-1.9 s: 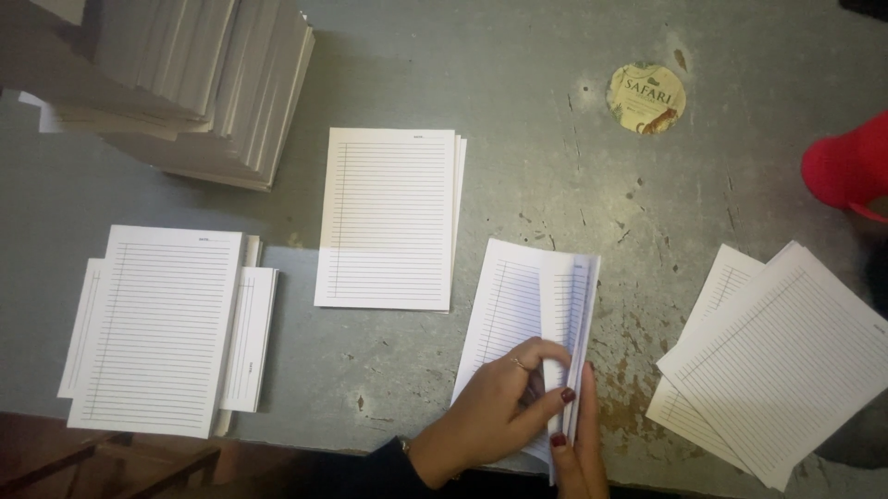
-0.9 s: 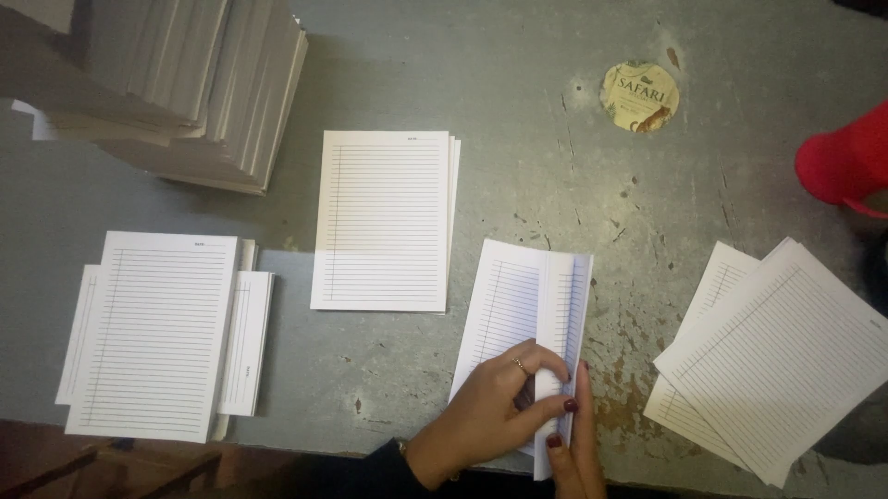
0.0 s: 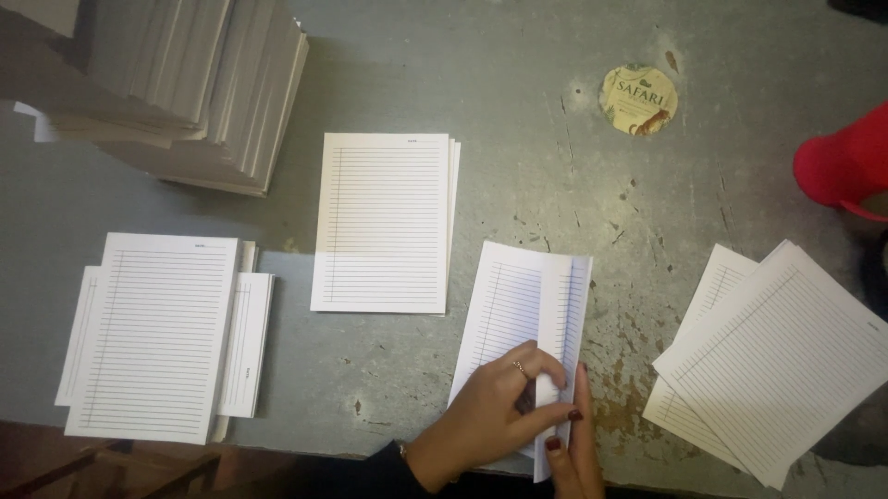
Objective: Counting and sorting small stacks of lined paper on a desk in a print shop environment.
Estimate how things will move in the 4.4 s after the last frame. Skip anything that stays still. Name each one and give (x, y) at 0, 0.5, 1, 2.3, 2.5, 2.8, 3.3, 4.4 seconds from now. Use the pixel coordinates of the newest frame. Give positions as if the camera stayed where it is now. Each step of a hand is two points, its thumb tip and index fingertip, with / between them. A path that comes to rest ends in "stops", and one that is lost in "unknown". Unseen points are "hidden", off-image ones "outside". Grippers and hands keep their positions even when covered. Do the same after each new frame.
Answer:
left hand: (572, 408)/(560, 389) (568, 404)/(563, 390) (567, 404)/(564, 391) (562, 398)/(566, 389) (550, 394)/(562, 359) (566, 401)/(566, 394) (564, 402)/(566, 393) (558, 397)/(565, 380)

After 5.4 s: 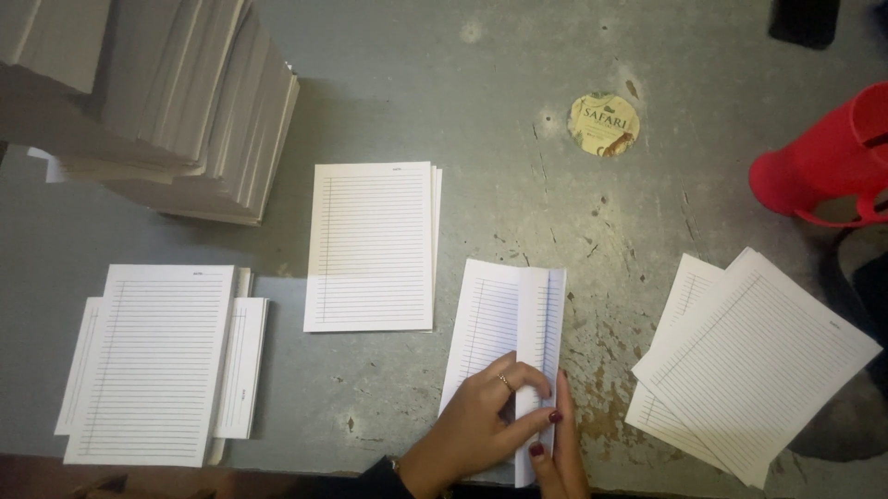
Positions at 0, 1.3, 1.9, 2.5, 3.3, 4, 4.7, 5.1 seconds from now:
bundle of lined paper: (499, 359) (501, 359) (499, 359) (499, 359) (494, 362) (513, 371) (534, 381) (541, 374)
small stack of lined paper: (552, 360) (554, 361) (555, 360) (555, 361) (471, 319) stops
left hand: (551, 412)/(545, 396) (545, 407)/(546, 396) (548, 410)/(545, 405) (544, 409)/(544, 404) (525, 403)/(528, 400) (476, 379)/(500, 348) (471, 364)/(456, 330) (508, 382)/(481, 324)
right hand: (536, 443)/(563, 377) (536, 440)/(563, 374) (534, 442)/(563, 375) (536, 441)/(563, 374) (545, 435)/(559, 380) (555, 424)/(573, 378) (567, 442)/(590, 393) (581, 444)/(604, 394)

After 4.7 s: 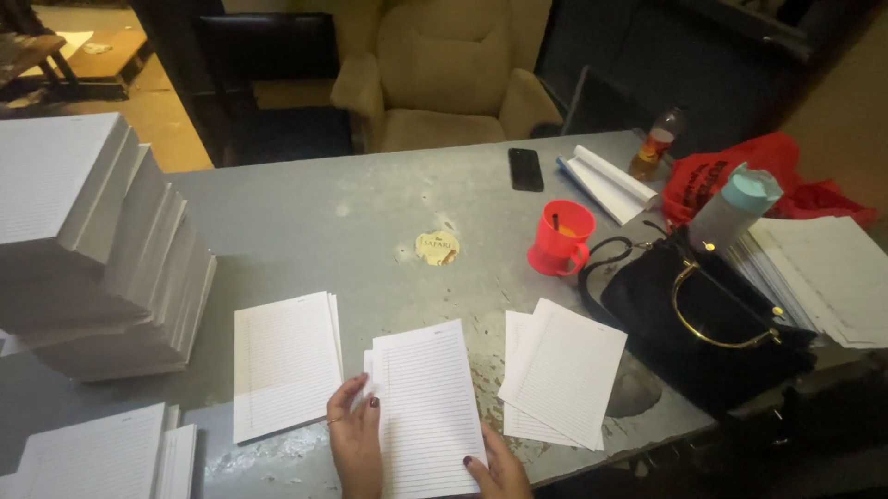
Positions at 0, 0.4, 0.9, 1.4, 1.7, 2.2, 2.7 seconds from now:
bundle of lined paper: (563, 371) (563, 371) (561, 369) (561, 374) (552, 383) (543, 387) (538, 323)
left hand: (374, 401)/(359, 381) (404, 408)/(380, 381) (403, 407)/(387, 381) (404, 407)/(386, 381) (402, 409)/(385, 383) (405, 409)/(389, 384) (410, 407)/(393, 381)
right hand: (466, 460)/(474, 419) (474, 454)/(480, 412) (574, 363)/(619, 357) (574, 362)/(597, 343) (559, 368)/(585, 348) (549, 437)/(559, 387) (528, 437)/(543, 383)

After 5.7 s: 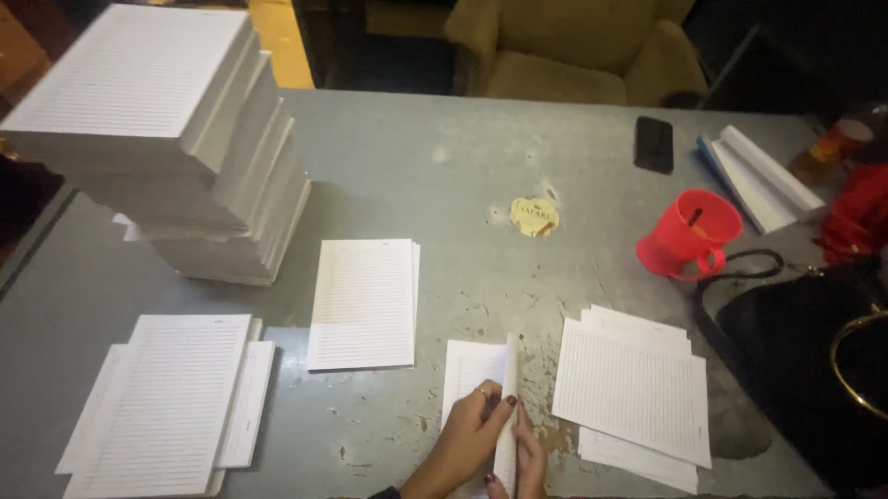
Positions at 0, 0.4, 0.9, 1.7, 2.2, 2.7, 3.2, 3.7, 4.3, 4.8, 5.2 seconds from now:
small stack of lined paper: (486, 412) (485, 402) (481, 386) (474, 387) (474, 385) (474, 382) stops
left hand: (511, 399)/(506, 415) (519, 399)/(517, 398) (516, 411)/(513, 401) (512, 414)/(509, 401) (512, 415)/(509, 401) (500, 404)/(504, 376) (513, 415)/(509, 411) (509, 413)/(510, 411) (511, 411)/(510, 410) (509, 412)/(509, 408) (504, 407)/(505, 382)
right hand: (497, 472)/(513, 436) (502, 463)/(526, 406) (498, 467)/(525, 406) (492, 471)/(521, 403) (493, 469)/(519, 401) (494, 465)/(518, 397) (494, 470)/(521, 402) (495, 468)/(521, 401) (498, 467)/(522, 401) (501, 466)/(524, 398) (495, 458)/(516, 392)

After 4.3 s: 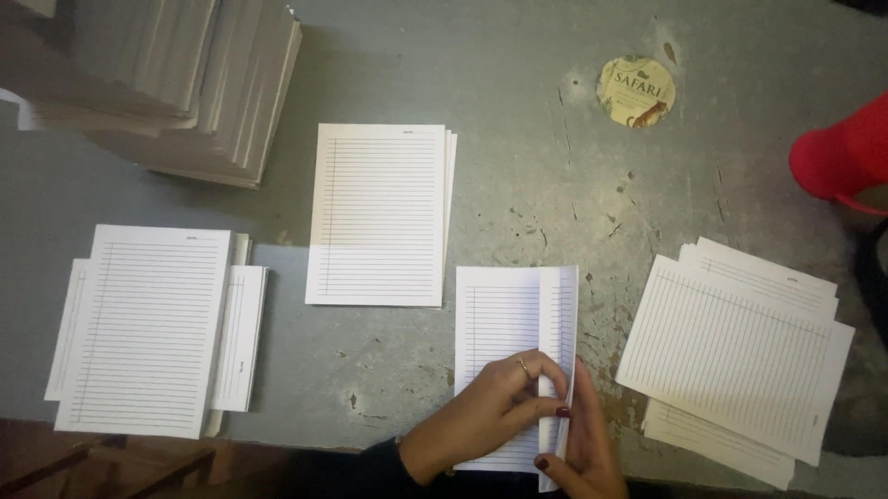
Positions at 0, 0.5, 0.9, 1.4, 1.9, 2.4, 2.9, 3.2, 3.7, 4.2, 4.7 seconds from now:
left hand: (563, 401)/(563, 400) (560, 402)/(562, 398) (555, 399)/(559, 361) (554, 399)/(561, 355) (565, 408)/(564, 406) (563, 407)/(563, 405) (563, 406)/(565, 405) (564, 407)/(564, 406) (563, 406)/(564, 404) (556, 405)/(559, 390) (556, 408)/(548, 410)
right hand: (535, 454)/(575, 361) (540, 454)/(578, 360) (534, 454)/(569, 356) (535, 453)/(570, 356) (535, 453)/(578, 361) (536, 454)/(576, 359) (538, 452)/(580, 361) (539, 453)/(577, 361) (540, 454)/(577, 358) (540, 454)/(573, 355) (553, 441)/(580, 360)

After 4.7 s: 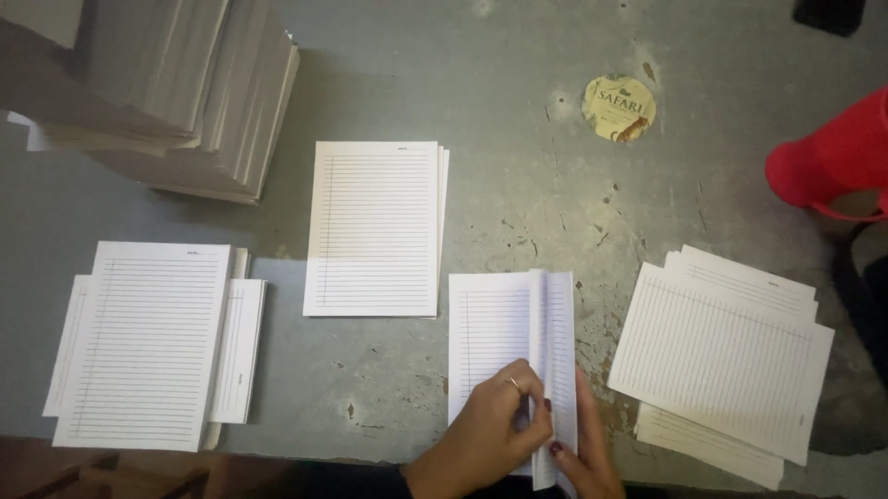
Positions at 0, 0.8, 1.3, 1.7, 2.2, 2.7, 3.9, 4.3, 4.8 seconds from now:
right hand: (547, 444)/(572, 365) (542, 448)/(552, 368) stops

